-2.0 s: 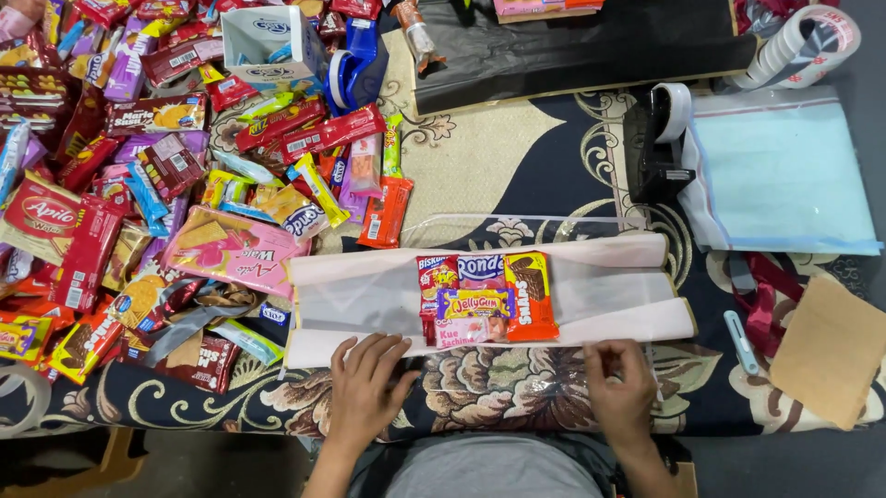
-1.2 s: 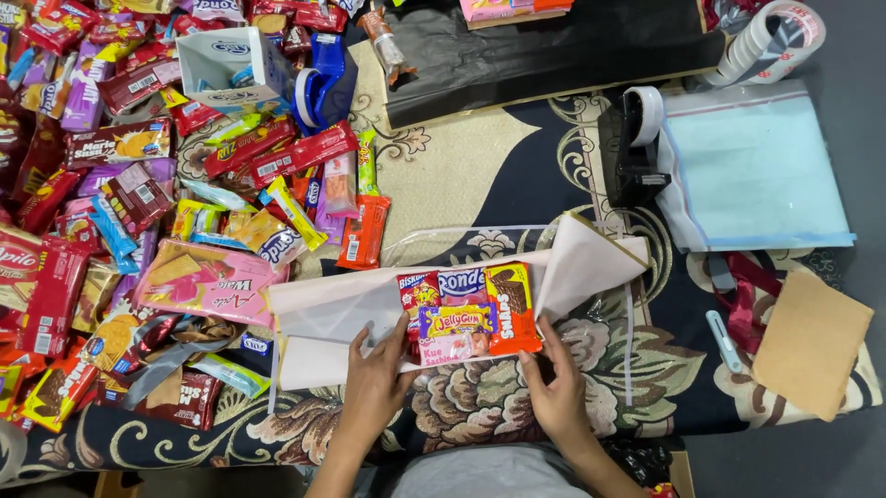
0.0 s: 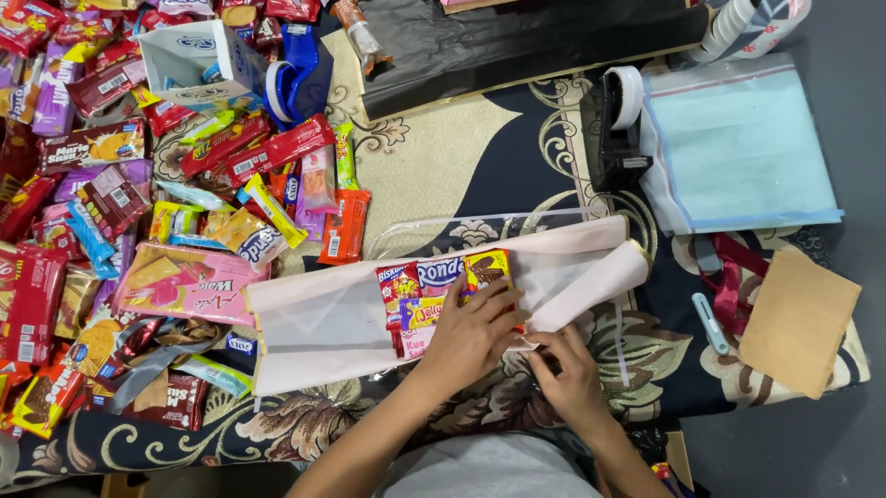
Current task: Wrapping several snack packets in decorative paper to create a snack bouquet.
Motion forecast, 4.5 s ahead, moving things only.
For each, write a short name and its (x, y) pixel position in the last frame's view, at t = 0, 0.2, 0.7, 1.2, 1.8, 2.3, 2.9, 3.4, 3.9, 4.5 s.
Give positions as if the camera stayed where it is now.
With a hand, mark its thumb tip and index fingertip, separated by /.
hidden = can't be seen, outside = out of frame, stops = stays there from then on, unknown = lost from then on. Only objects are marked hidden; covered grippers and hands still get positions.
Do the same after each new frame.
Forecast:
bundle of snack packets: (447, 302) (447, 302) (446, 298) (445, 296) (443, 294) (445, 290) (445, 294) (447, 301) (453, 267) (461, 254)
pale pink wrapping paper: (443, 308) (442, 308) (439, 305) (438, 304) (436, 301) (439, 298) (438, 300) (440, 307) (443, 289) (465, 268)
left hand: (518, 333)/(526, 317) (514, 335)/(515, 320) (511, 339)/(514, 321) (495, 337)/(514, 314) (497, 336)/(510, 317) (495, 335)/(506, 328) (481, 334)/(517, 303) (458, 289)/(456, 237) (443, 255)/(418, 230) (462, 212)/(456, 175)
right hand: (525, 355)/(529, 340) (524, 355)/(531, 340) (514, 349)/(532, 317) (508, 352)/(534, 311) (501, 346)/(518, 300) (503, 345)/(516, 304) (501, 345)/(514, 309) (487, 350)/(521, 301) (483, 231)/(479, 199) (490, 186)/(464, 164)

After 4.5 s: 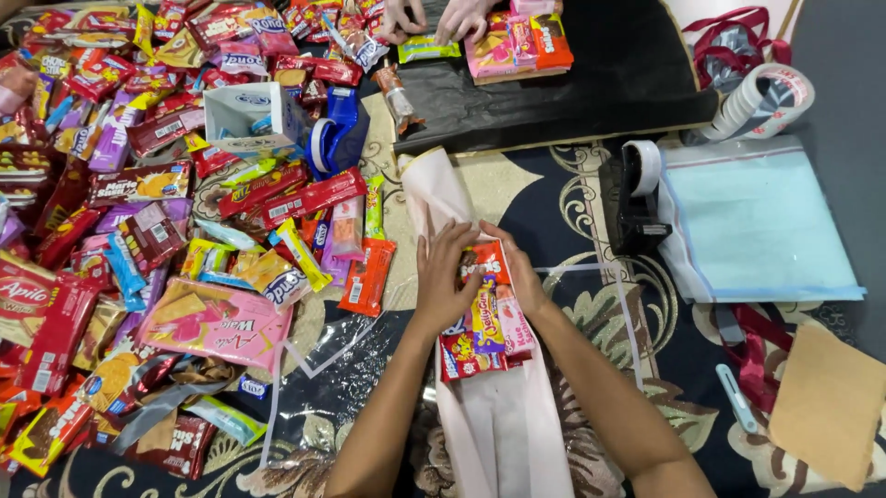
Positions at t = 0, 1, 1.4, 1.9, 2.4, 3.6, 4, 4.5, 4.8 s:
bundle of snack packets: (480, 311) (478, 305) (474, 302) (477, 303) (477, 319) (476, 318) (480, 317) (469, 319) (464, 329)
pale pink wrapping paper: (483, 325) (483, 325) (483, 330) (485, 326) (471, 334) (464, 328) (467, 326) (465, 323) (465, 331)
left hand: (483, 270)/(480, 235) (463, 338)/(413, 288) (479, 345)/(428, 293) (458, 355)/(433, 315) (425, 336)/(430, 294) (395, 327)/(412, 287) (462, 409)/(414, 304) (439, 398)/(419, 301) (416, 401)/(424, 313)
right hand: (511, 247)/(486, 224) (532, 305)/(528, 269) (501, 328)/(517, 282) (508, 358)/(525, 310) (484, 416)/(506, 358) (446, 404)/(415, 323) (449, 397)/(411, 319) (483, 402)/(443, 303) (494, 403)/(480, 303)

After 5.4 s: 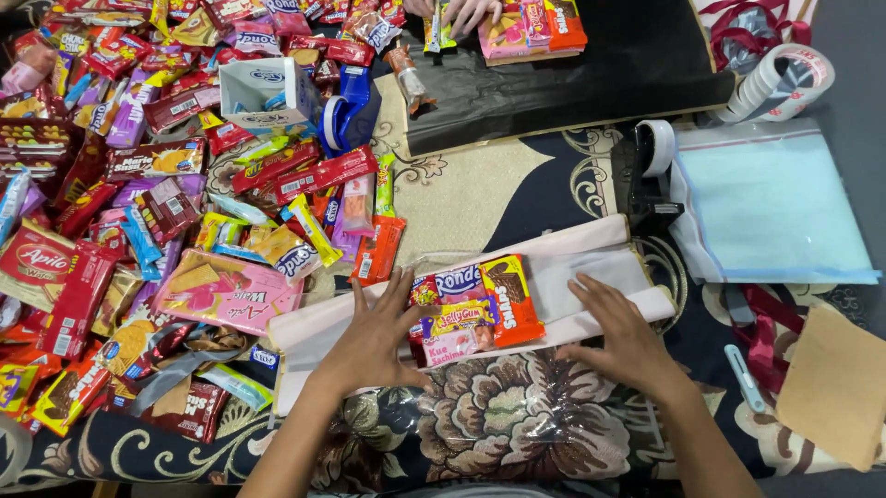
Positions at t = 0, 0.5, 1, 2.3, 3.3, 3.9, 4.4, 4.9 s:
strip of clear tape: hidden hidden (677, 216) (659, 288) (428, 310) (431, 324) (424, 328) (412, 275)
left hand: (442, 391)/(439, 313) (579, 343)/(583, 315) (644, 258)/(661, 250) (645, 237)/(655, 233) (394, 252)/(397, 243) (411, 296)/(415, 285) (397, 302)/(403, 291) (401, 263)/(402, 254)
right hand: (556, 357)/(565, 284) (684, 190)/(686, 198) (685, 214)/(678, 229) (667, 343)/(660, 357) (452, 389)/(466, 372) (450, 379)/(463, 374) (442, 370)/(458, 371) (428, 280)/(423, 271)

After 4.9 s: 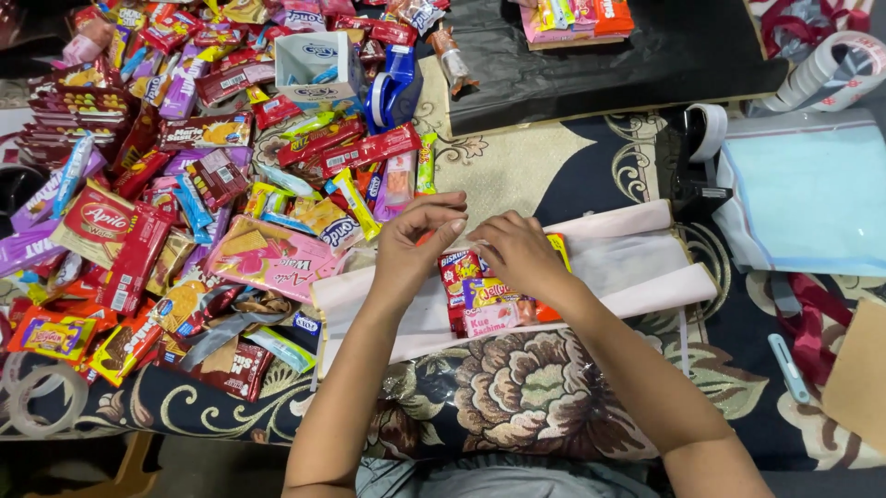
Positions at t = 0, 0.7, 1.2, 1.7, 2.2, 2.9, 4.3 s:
strip of clear tape: (468, 241) (460, 227) (459, 231) (460, 243) (461, 243) (465, 242) (451, 252)
left hand: (465, 224)/(465, 216) (453, 199)/(451, 195) (453, 205)/(451, 204) (452, 214)/(451, 213) (454, 224)/(454, 225) (454, 227)/(454, 225) (445, 251)/(446, 266)
right hand: (479, 250)/(473, 241) (466, 258)/(466, 254) (472, 260)/(474, 260) (478, 251)/(482, 263) (477, 255)/(483, 262) (480, 255)/(480, 255) (470, 253)/(462, 263)

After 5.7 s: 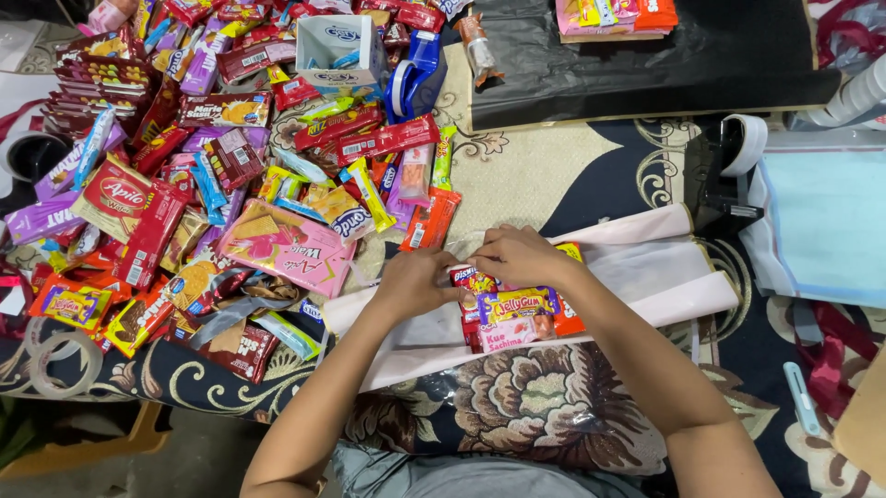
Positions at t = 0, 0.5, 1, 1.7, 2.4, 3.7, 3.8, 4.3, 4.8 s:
bundle of snack packets: (519, 300) (527, 308) (533, 306) (533, 306) (533, 306) (517, 285) (511, 285) stops
pale pink wrapping paper: (525, 302) (521, 312) (522, 309) (522, 306) (523, 303) (515, 290) (509, 291) stops
clear plastic sheet with white border: (515, 349) (515, 349) (517, 342) (513, 332) (510, 327) stops
strip of clear tape: (464, 267) (465, 270) (464, 249) hidden hidden hidden hidden hidden hidden
left hand: (467, 298)/(455, 271) (464, 284)/(463, 276) (465, 281)/(462, 276) (462, 279)/(461, 279) (464, 272)/(472, 273) (481, 339)/(497, 300) (471, 339)/(492, 300) (539, 339)/(548, 294) (558, 344)/(550, 287)
right hand: (473, 260)/(474, 265) (469, 254)/(477, 274) (481, 249)/(468, 237) (488, 232)/(470, 220) (472, 257)/(487, 274) (563, 334)/(566, 284) (561, 343)/(560, 297) (564, 355)/(570, 306) (578, 336)/(580, 320)

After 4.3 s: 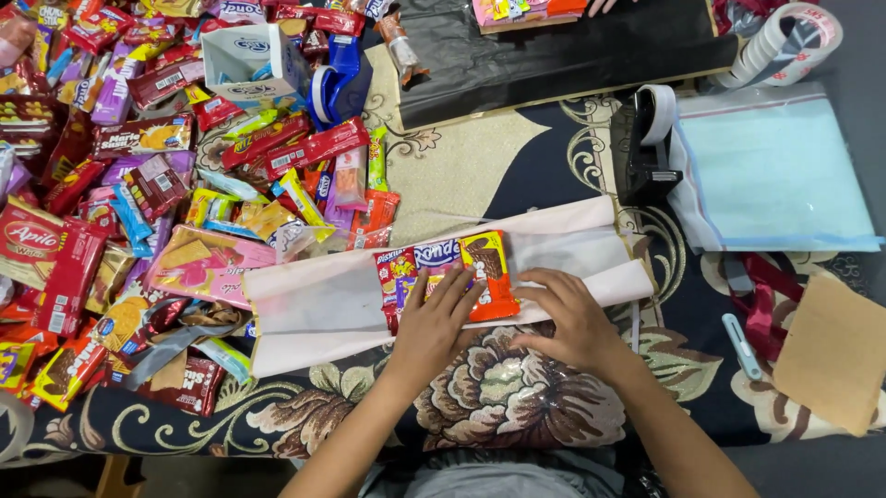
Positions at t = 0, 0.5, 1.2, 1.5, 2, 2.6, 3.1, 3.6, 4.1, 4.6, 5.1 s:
strip of clear tape: hidden hidden hidden hidden hidden hidden hidden (667, 221) (670, 244) (662, 255) (661, 262)
left hand: (485, 330)/(486, 284) (503, 333)/(487, 277) (509, 337)/(479, 266) (445, 340)/(436, 280) (520, 316)/(507, 271) (532, 330)/(513, 274) (572, 336)/(575, 298) (623, 226)/(623, 226) (665, 177)/(662, 193) (656, 199)/(656, 199) (658, 204)/(656, 206)
right hand: (510, 343)/(509, 293) (522, 321)/(522, 305) (506, 228)/(492, 210) (504, 242)/(498, 231) (505, 237)/(500, 236) (593, 202)/(590, 190) (667, 155)/(667, 171) (671, 244)/(667, 258) (683, 306)/(674, 316) (671, 313)/(664, 324) (670, 324)/(659, 334)

